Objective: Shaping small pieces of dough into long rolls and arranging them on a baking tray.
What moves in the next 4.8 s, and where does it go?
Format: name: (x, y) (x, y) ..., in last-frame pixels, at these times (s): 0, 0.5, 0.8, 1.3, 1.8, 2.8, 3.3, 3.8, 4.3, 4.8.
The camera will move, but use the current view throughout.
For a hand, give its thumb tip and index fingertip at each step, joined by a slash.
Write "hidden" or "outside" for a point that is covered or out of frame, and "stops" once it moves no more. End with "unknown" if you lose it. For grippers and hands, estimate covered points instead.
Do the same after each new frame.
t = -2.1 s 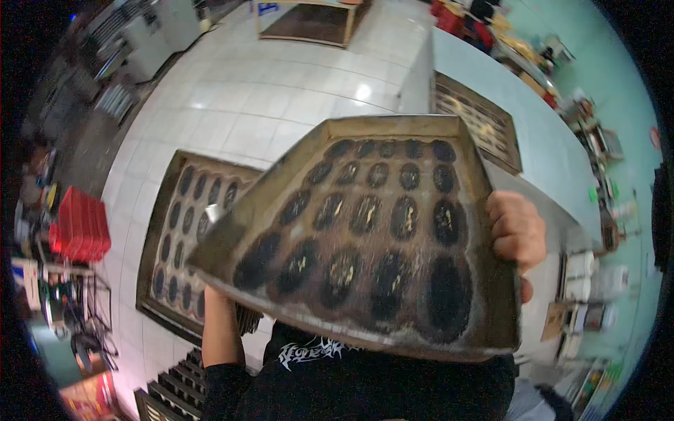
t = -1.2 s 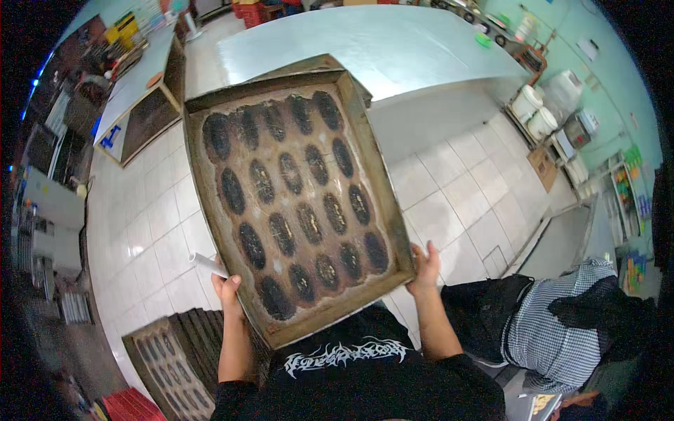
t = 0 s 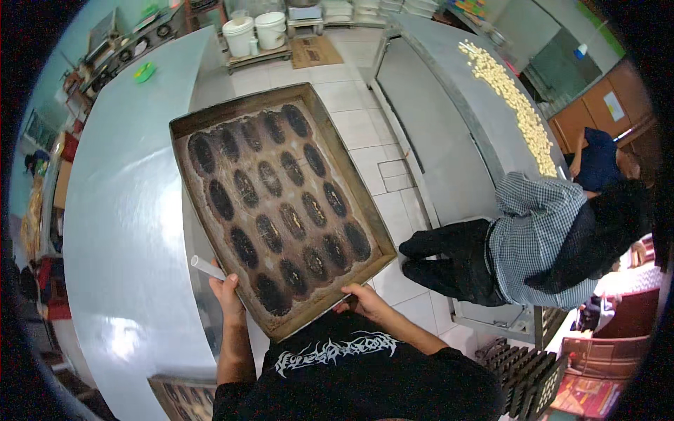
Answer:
dark metal baking tray: (280, 205) (316, 94) (337, 68) (373, 49) (407, 43) (464, 59) (476, 97) (476, 118) stops
white rolling pin: (214, 270) (250, 121) (271, 83) (320, 42) (365, 29) (433, 35) (453, 52) (479, 76) (477, 69) (477, 49)
left hand: (234, 275)/(224, 251) (267, 120)/(256, 120) (283, 81)/(278, 86) (332, 42)/(330, 44) (377, 31)/(375, 32) (434, 37)/(438, 40) (453, 53)/(451, 55) (477, 79)/(489, 77) (488, 75)/(486, 76) (476, 52)/(477, 52)
right hand: (342, 289)/(333, 289) (356, 165)/(348, 166) (359, 125)/(353, 128) (370, 86)/(363, 90) (406, 68)/(398, 71) (439, 63)/(442, 69) (450, 88)/(453, 98) (452, 111)/(452, 119) (455, 117)/(455, 122) (454, 118)/(453, 123)

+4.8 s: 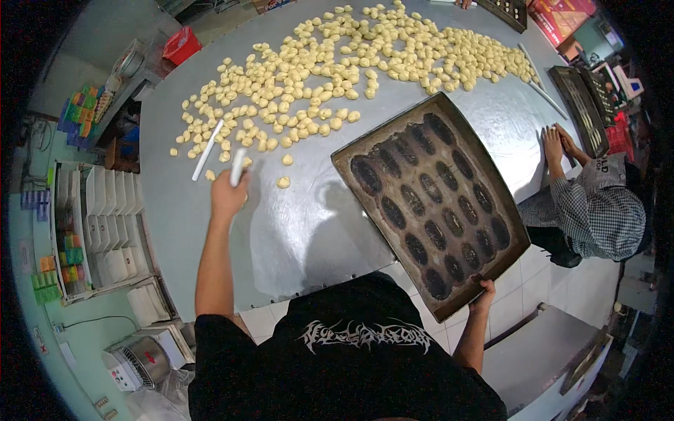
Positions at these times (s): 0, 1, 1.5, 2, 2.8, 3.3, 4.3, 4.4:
dark metal baking tray: (436, 203) (411, 200) (410, 199) (406, 193) (412, 185) stops
white rolling pin: (236, 174) (276, 118) (325, 121) (271, 132) (245, 282) (335, 242) (293, 246) (293, 253)
small dough piece: hidden hidden hidden hidden (238, 261) (251, 250) (286, 243) (286, 244)
small metal scraper: hidden hidden hidden hidden (317, 279) (341, 278) hidden hidden
left hand: (247, 177)/(242, 170) (288, 116)/(285, 104) (349, 116)/(348, 110) (285, 133)/(278, 126) (239, 257)/(242, 252) (256, 247)/(252, 241) (284, 241)/(272, 217) (287, 257)/(276, 233)
right hand: (483, 282)/(478, 274) (470, 276)/(466, 267) (468, 275)/(465, 263) (465, 264)/(461, 257) (318, 289)/(323, 270) (343, 276)/(348, 265) (307, 238)/(307, 215) (311, 254)/(308, 236)

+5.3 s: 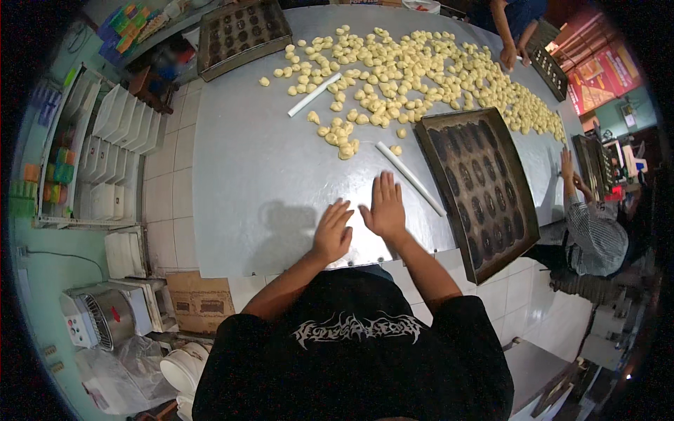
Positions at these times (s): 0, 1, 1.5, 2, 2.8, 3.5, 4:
white rolling pin: (411, 179) (411, 179) (411, 179) (411, 179) (384, 191) (413, 185) (413, 185)
small dough piece: hidden (391, 167) (438, 146) stops
small dough piece: hidden (343, 155) (348, 188) (362, 203) (378, 201) (377, 208) hidden
left hand: (349, 229)/(353, 213) (348, 163)/(345, 153) (347, 198)/(349, 184) (358, 208)/(360, 196) (373, 179)/(371, 152) (370, 224)/(374, 197) (335, 224)/(338, 211)
right hand: (364, 204)/(380, 179) (402, 170)/(403, 162) (446, 152)/(452, 151) (428, 174)/(431, 165) (394, 183)/(402, 160) (380, 219)/(386, 199) (352, 241)/(365, 210)

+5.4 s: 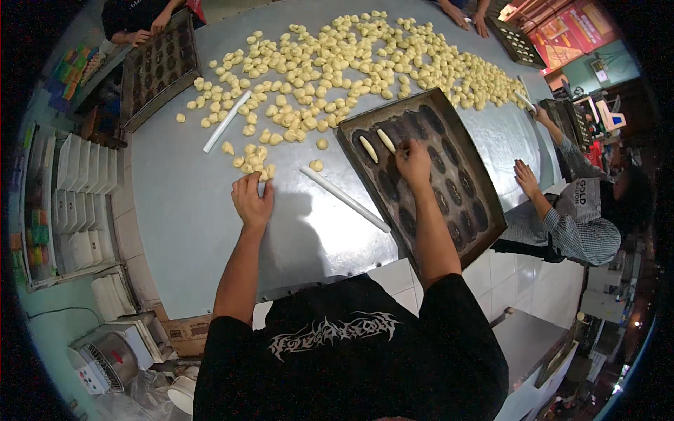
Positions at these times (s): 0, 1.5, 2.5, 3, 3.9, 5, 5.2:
white rolling pin: (345, 199) (336, 214) (316, 212) (342, 200) stops
small dough piece: (261, 176) hidden (308, 225) (310, 223) hidden (405, 142) (401, 137)
left hand: (267, 183)/(259, 172) (308, 237)/(314, 229) (299, 208)/(290, 178) (312, 228)/(305, 198) (251, 235)/(237, 220) (243, 226)/(236, 220) (242, 227)/(234, 217)
right hand: (395, 154)/(403, 147) (339, 223)/(342, 211) (320, 204)/(327, 177) (328, 210)/(329, 190) (283, 253)/(288, 219) (415, 150)/(421, 144) (403, 140)/(408, 137)

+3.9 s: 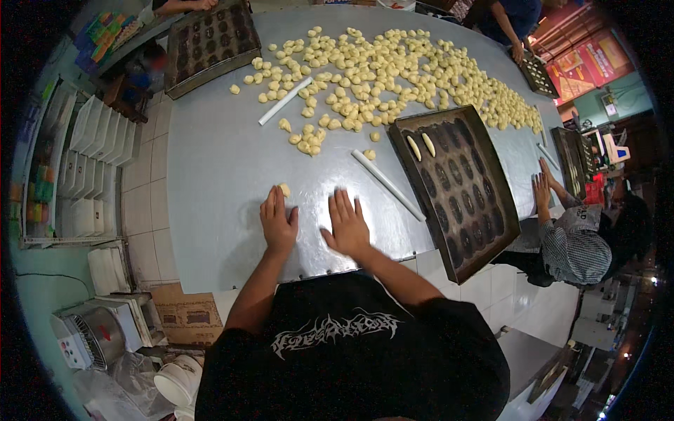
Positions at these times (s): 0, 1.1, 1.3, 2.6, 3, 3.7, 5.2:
white rolling pin: (389, 185) (389, 185) (389, 185) (363, 193) (366, 227) (389, 187) (389, 187)
small dough piece: (283, 191) (285, 198) (284, 198) (353, 206) (354, 207) hidden (449, 138)
left hand: (294, 208)/(283, 191) (287, 198)/(280, 191) (285, 199)/(280, 188) (348, 179)/(344, 152) (346, 238)/(342, 205) (332, 238)/(337, 220) (291, 189)/(287, 184)
right hand: (323, 229)/(334, 197) (447, 151)/(452, 147) (437, 141)/(441, 140) (367, 176)/(376, 152) (370, 226)/(372, 211) (343, 193)/(354, 176) (461, 150)/(464, 145)

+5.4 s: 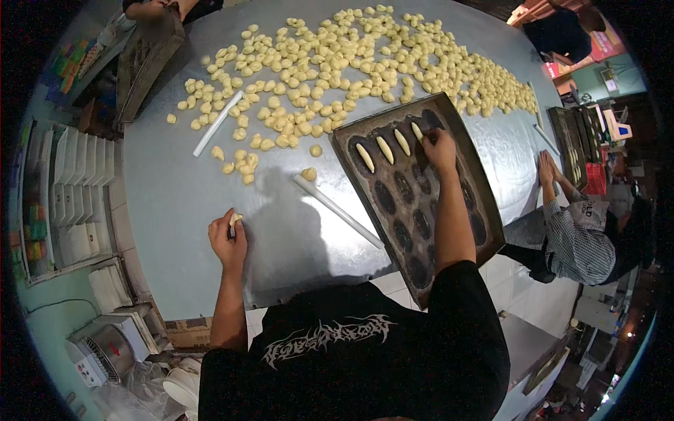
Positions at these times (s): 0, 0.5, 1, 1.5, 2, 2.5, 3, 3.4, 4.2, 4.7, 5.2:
white rolling pin: (339, 212) (339, 212) (336, 215) (331, 220) (299, 248) (301, 251) (331, 203) stops
small dough piece: (236, 219) (238, 223) (288, 239) (292, 242) (296, 244) (294, 235) (295, 239) (292, 234) (286, 224) (474, 114) (435, 129)
left hand: (236, 223)/(231, 211) (242, 228)/(235, 221) (287, 247)/(290, 237) (299, 261)/(305, 242) (289, 246)/(288, 220) (290, 257)/(280, 230) (295, 251)/(291, 225) (268, 268)/(265, 250) (254, 260)/(247, 247) stops
right hand: (426, 138)/(429, 133) (350, 209)/(350, 199) (334, 223)/(337, 203) (340, 232)/(341, 219) (305, 246)/(310, 220) (307, 253)/(309, 233) (298, 246)/(298, 227) (273, 232)/(285, 206) (299, 231)/(298, 219) (457, 117)/(467, 116) (435, 131)/(442, 129)

